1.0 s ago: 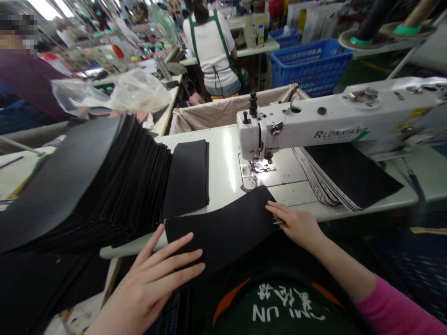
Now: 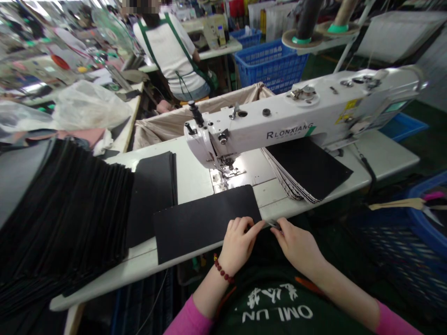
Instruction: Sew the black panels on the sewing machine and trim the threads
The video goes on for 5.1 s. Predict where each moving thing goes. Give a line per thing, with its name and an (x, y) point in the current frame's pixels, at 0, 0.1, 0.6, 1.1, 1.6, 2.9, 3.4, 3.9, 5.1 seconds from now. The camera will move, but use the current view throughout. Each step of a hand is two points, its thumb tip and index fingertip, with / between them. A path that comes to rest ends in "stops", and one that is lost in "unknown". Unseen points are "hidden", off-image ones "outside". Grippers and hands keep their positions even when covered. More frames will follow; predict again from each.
black panel with beige backing: (206, 223) (206, 223) (207, 223) (212, 220) (227, 250) hidden (2, 198) stops
black panel with beige backing: (312, 167) (312, 167) (312, 167) (312, 167) (312, 167) (312, 167) (312, 167) (309, 168) (214, 229)
small metal thread snips: (274, 225) (275, 224) (264, 228) (265, 226) (281, 212) (283, 226) (326, 204) hidden (234, 196)
left hand: (255, 231)/(263, 225) (256, 231)/(263, 227) (256, 231)/(258, 231) (210, 253)/(208, 232) (146, 265)/(147, 262) unknown
right hand: (274, 230)/(278, 233) (276, 229)/(279, 231) (266, 231)/(268, 233) (262, 230)/(258, 215) (268, 213)/(268, 217) (269, 232)/(265, 222) (317, 202)/(312, 182) (325, 214)/(317, 204) (236, 196)/(225, 185)

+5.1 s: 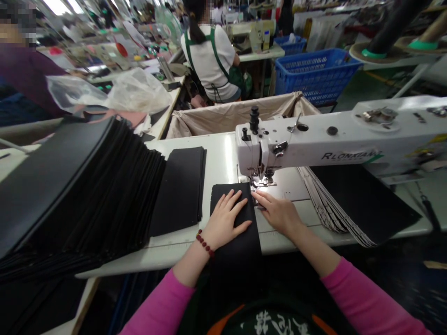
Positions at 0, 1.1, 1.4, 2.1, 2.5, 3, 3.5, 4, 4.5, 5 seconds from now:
black panel with beige backing: (235, 237) (241, 237) (242, 237) (241, 235) (239, 228) (238, 211) (237, 195) (234, 180) (231, 169) (229, 160)
left hand: (249, 222)/(249, 200) (251, 215)/(253, 193) (251, 215)/(253, 193) (249, 212)/(253, 193) (247, 210)/(252, 194) (246, 209)/(252, 194) (244, 207)/(252, 195) (242, 205)/(250, 195) (241, 205)/(249, 194) (243, 201)/(247, 186)

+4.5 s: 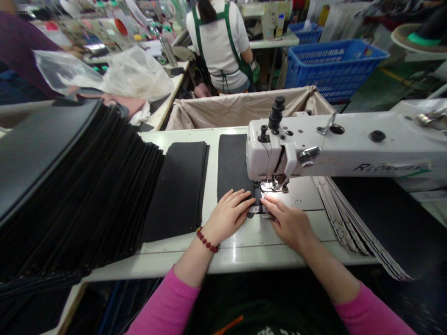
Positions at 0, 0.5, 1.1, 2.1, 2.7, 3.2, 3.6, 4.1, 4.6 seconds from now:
black panel with beige backing: (237, 170) (236, 160) (236, 158) (236, 157) (236, 159) (237, 200) (218, 268) (230, 239) (229, 235)
small metal thread snips: (270, 216) (272, 216) (270, 215) (270, 215) (270, 214) (274, 216) (274, 239) (327, 281) (297, 273)
left hand: (247, 211)/(257, 200) (249, 207)/(254, 191) (250, 206)/(254, 188) (250, 204)/(253, 183) (250, 204)/(250, 182) (258, 262)/(256, 229) outside (266, 271)/(273, 248) (281, 267)/(282, 269)
right hand: (275, 216)/(262, 199) (275, 216)/(263, 200) (275, 216)/(263, 200) (274, 216)/(263, 200) (275, 216)/(263, 200) (280, 217)/(267, 203) (284, 242)/(264, 223) (316, 275)/(304, 263) (300, 277)/(303, 278)

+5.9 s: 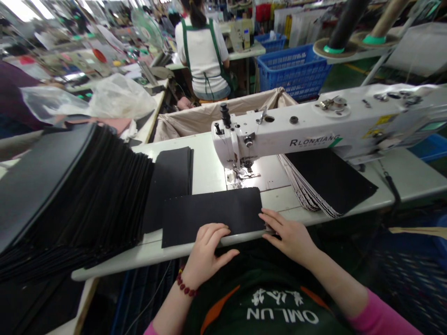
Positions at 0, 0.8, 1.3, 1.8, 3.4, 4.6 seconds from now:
black panel with beige backing: (213, 216) (238, 247) (244, 249) outside (41, 178) (41, 178)
black panel with beige backing: (332, 179) (332, 179) (332, 179) (332, 179) (332, 179) (250, 235)
small metal thread snips: (270, 229) (307, 211) (307, 207) (294, 203) (264, 169) hidden
left hand: (234, 250)/(231, 236) (165, 244)/(170, 238) (144, 260)/(161, 242) outside (102, 252)/(83, 237) (240, 218)/(238, 195)
right hand: (268, 234)/(262, 217) (292, 210)/(289, 209) (292, 212)/(290, 206) (281, 208)/(277, 205) (250, 167)/(247, 175) (253, 291)/(246, 275)

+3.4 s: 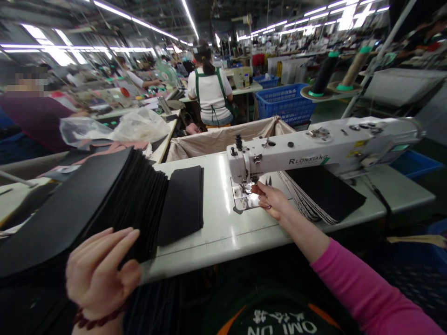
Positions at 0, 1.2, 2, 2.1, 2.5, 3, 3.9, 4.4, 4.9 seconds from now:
black panel with beige backing: (327, 192) (259, 243) (236, 244) (237, 243) (239, 244) (241, 243) (240, 240) (237, 230) (235, 214)
small metal thread snips: (269, 182) hidden (250, 208) stops
left hand: (136, 253)/(129, 236) (250, 226)/(247, 206) (244, 218)/(243, 200) (245, 219)/(245, 200) (247, 217)/(246, 199) (247, 217)/(246, 199) (245, 214)/(246, 200) stops
right hand: (256, 181)/(254, 188) (267, 288)/(260, 276) (253, 208)/(245, 198) stops

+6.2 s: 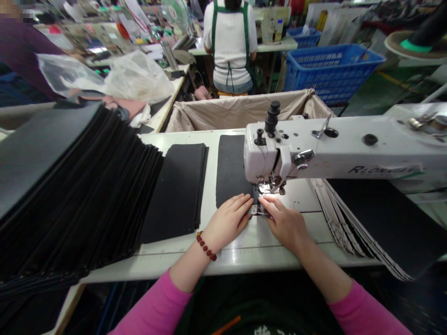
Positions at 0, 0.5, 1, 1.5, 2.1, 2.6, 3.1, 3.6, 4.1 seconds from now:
black panel with beige backing: (235, 170) (234, 160) (234, 159) (233, 161) (233, 174) (224, 267) (222, 248) stops
small metal thread snips: (264, 214) (268, 215) (267, 214) (266, 214) (266, 210) (263, 228) (327, 271) (298, 276) (296, 264)
left hand: (250, 216)/(255, 201) (251, 207)/(253, 188) (251, 207)/(253, 187) (250, 206)/(253, 187) (253, 216)/(250, 194) outside (263, 276)/(270, 251) (278, 270)/(280, 270) (273, 287)/(273, 282)
right hand: (271, 215)/(260, 199) (271, 215)/(261, 199) (271, 214)/(261, 199) (270, 215)/(260, 199) (274, 213)/(264, 198) (274, 229)/(256, 211) (314, 261)/(304, 248) (297, 283)/(301, 285) (293, 270)/(296, 272)

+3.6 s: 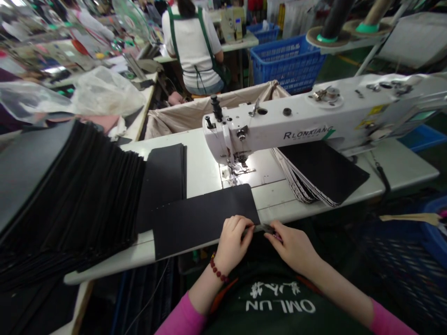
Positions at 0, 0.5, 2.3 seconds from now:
left hand: (252, 228)/(254, 228) (248, 239)/(248, 236) unknown
right hand: (269, 234)/(272, 236) (264, 226)/(268, 228) (287, 214)/(280, 203)

